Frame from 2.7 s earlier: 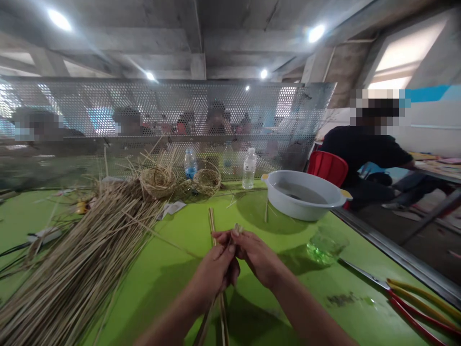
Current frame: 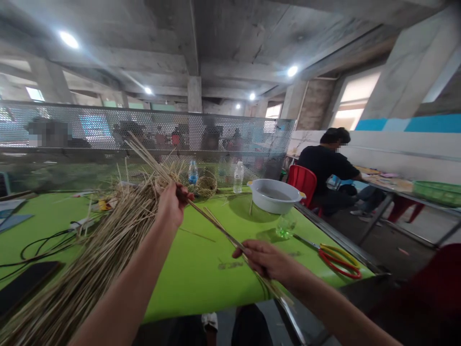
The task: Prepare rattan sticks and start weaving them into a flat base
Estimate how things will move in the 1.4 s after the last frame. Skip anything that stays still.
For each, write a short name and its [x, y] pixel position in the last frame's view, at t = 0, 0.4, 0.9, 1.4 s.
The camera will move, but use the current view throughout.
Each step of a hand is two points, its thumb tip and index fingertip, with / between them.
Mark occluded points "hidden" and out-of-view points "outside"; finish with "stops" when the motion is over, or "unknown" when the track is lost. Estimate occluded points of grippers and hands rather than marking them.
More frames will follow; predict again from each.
bundle of rattan sticks: [205, 214] [236, 247] [241, 248] [237, 240]
left hand: [174, 182]/[180, 186] [224, 220]/[229, 227] [234, 230]/[238, 240] [238, 230]/[245, 243]
right hand: [241, 248]/[233, 258] [284, 308]/[273, 304] [261, 296]/[259, 290] unknown

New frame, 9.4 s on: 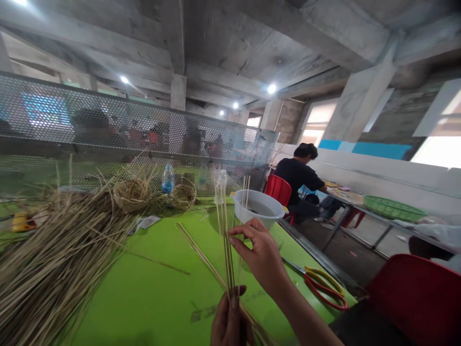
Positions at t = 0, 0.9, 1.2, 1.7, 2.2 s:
bundle of rattan sticks: hidden [225, 299] [219, 293] [215, 296] [210, 291]
single thin rattan stick: hidden [222, 256] [231, 251] [271, 195] [319, 150]
right hand: [232, 238]/[229, 235] [241, 191]/[243, 195] [258, 165]/[259, 169] [331, 107]/[336, 104] [418, 77]/[428, 64]

